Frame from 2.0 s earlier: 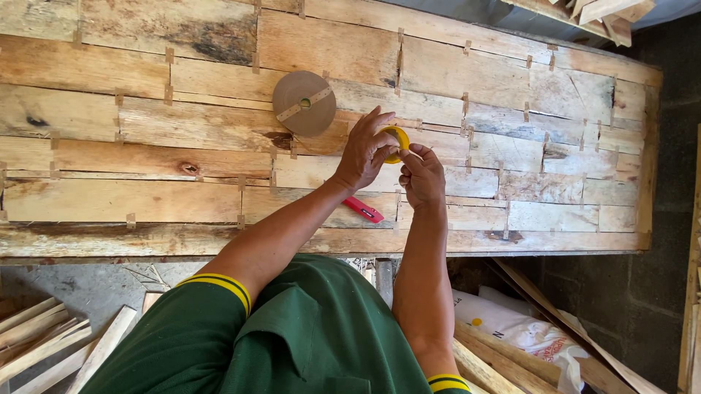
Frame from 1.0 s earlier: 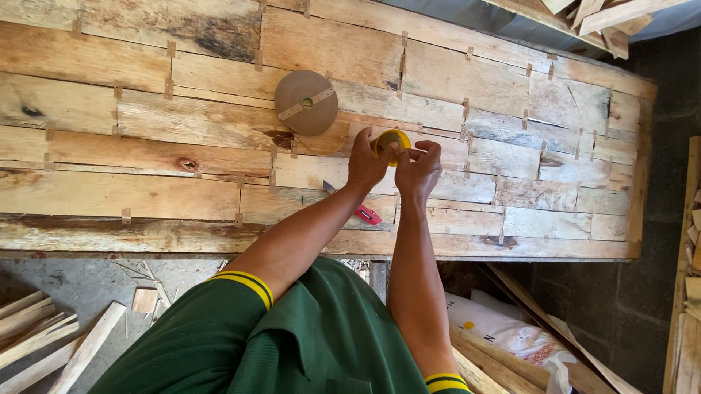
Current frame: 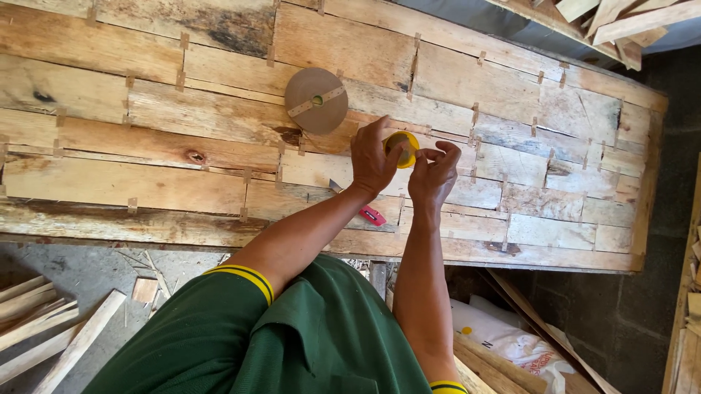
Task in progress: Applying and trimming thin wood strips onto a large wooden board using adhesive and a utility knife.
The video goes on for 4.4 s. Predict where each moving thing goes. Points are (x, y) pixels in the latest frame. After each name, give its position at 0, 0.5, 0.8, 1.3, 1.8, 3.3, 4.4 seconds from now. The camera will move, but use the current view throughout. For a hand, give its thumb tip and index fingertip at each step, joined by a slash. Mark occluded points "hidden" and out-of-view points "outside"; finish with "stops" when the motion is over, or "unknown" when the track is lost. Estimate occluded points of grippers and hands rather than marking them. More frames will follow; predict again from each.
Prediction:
small piece of brown paper tape: (410, 151) (410, 151) hidden hidden hidden hidden (326, 214)
left hand: (405, 141)/(387, 115) (405, 146)/(403, 117) (412, 150)/(410, 121) (399, 138)/(397, 110) (401, 137)/(396, 110) (400, 130)/(398, 107) (319, 211)/(316, 181)
right hand: (421, 152)/(438, 146) (417, 151)/(431, 141) (427, 149)/(433, 143) (418, 150)/(432, 142) (406, 139)/(422, 137) (413, 131)/(426, 129) (335, 216)/(342, 199)

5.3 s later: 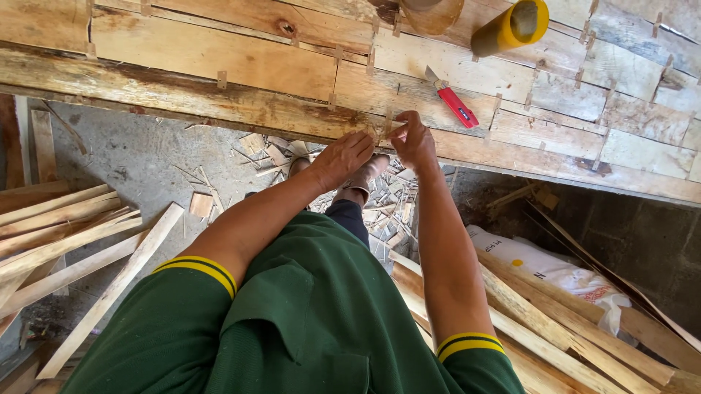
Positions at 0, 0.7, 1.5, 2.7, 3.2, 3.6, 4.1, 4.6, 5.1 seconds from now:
left hand: (358, 160)/(371, 144) (352, 166)/(372, 147) (362, 166)/(383, 145) (359, 172)/(380, 144) stops
right hand: (392, 138)/(401, 118) (389, 135)/(398, 116) (389, 136)/(397, 113) (388, 130)/(411, 109) (386, 135)/(410, 108) (383, 130)/(414, 106) (378, 135)/(415, 104) (384, 130)/(420, 102) (392, 130)/(421, 104)

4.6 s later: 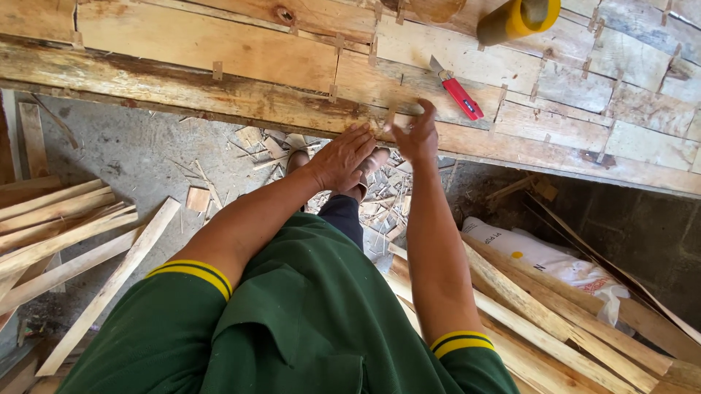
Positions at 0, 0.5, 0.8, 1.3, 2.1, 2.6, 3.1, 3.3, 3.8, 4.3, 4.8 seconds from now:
left hand: (359, 175)/(375, 138) (360, 175)/(374, 143) (366, 171)/(389, 148) (368, 168)/(389, 146) (364, 171)/(387, 146) (363, 176)/(389, 145) (329, 130)/(320, 92) (301, 91)/(275, 54) (326, 62)/(298, 24) (353, 80)/(332, 33) (345, 75)/(328, 35)
right hand: (387, 131)/(425, 102) (395, 130)/(426, 104) (391, 137)/(423, 102) (396, 140)/(420, 97) (388, 131)/(422, 100) (397, 138)/(420, 100) (407, 94)/(420, 77) (374, 93)/(387, 63) (359, 99)/(363, 71) (359, 85)/(361, 61) (390, 84)/(402, 60)

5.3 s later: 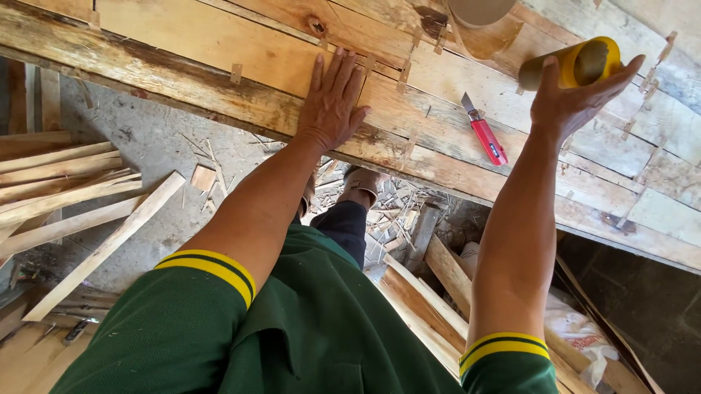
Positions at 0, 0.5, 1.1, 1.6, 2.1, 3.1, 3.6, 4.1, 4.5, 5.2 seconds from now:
yellow cylindrical sponge container: (572, 67) (568, 87) (441, 155) (423, 165) (421, 167) (416, 182) stops
red utility knife: (484, 132) (484, 132) (484, 132) (484, 132) (484, 132) (484, 132) (476, 130) (611, 182) (526, 212) (330, 82)
left hand: (371, 107)/(358, 62) (369, 107)/(358, 64) (373, 106)/(361, 64) (372, 107)/(360, 63) (371, 106)/(359, 62) (246, 204)/(239, 191) (230, 212)/(238, 228) (249, 168)/(240, 152) (232, 170)/(230, 123) (178, 162)/(172, 109)
right hand: (549, 73)/(644, 59) (550, 92)/(637, 81) (422, 157)/(490, 140) (408, 168)/(473, 152) (407, 171)/(472, 155) (480, 162)/(501, 149) (475, 153)/(487, 141) (584, 199)/(588, 193) (504, 231)/(481, 205) (282, 85)/(292, 84)

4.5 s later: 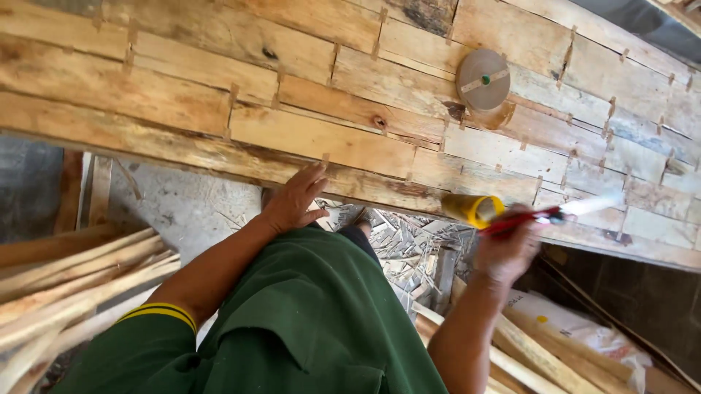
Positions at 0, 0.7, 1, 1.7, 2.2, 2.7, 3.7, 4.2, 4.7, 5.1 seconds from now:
red utility knife: (544, 214) (361, 138) (368, 133) (363, 130) (357, 132) (365, 137) (373, 133) (371, 135) (450, 162) (450, 173)
left hand: (327, 213)/(324, 179) (280, 213)/(278, 175) (280, 213)/(277, 175) (278, 208)/(278, 174) stops
right hand: (542, 224)/(520, 211) (346, 148)/(352, 146) (348, 142)/(352, 140) (348, 140)/(354, 142) (347, 138)/(355, 138) (348, 145)/(357, 147) (350, 140)/(357, 141) (357, 144)/(366, 142) (434, 163)/(447, 163) (431, 172)/(439, 173)

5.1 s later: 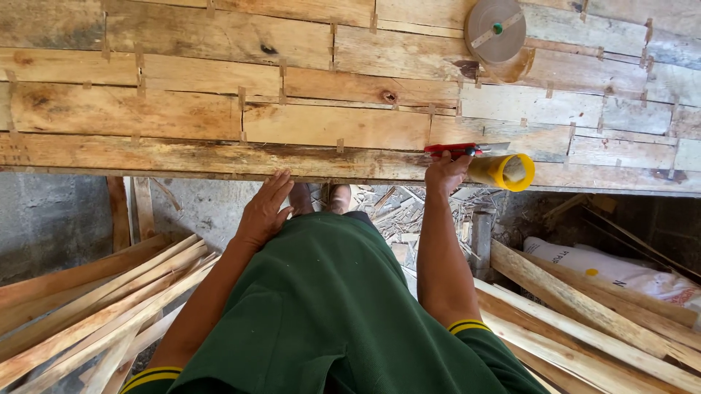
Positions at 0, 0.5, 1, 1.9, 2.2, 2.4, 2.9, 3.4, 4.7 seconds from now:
red utility knife: (466, 149) (466, 116) (464, 100) (461, 111) (471, 104) (465, 100) (429, 96) stops
right hand: (446, 150)/(454, 149) (450, 121)/(460, 118) (452, 106)/(467, 101) (448, 116)/(461, 111) (451, 107)/(464, 104) (452, 106)/(464, 102) (406, 104)/(414, 102) (419, 107)/(425, 107) (413, 103)/(421, 101)

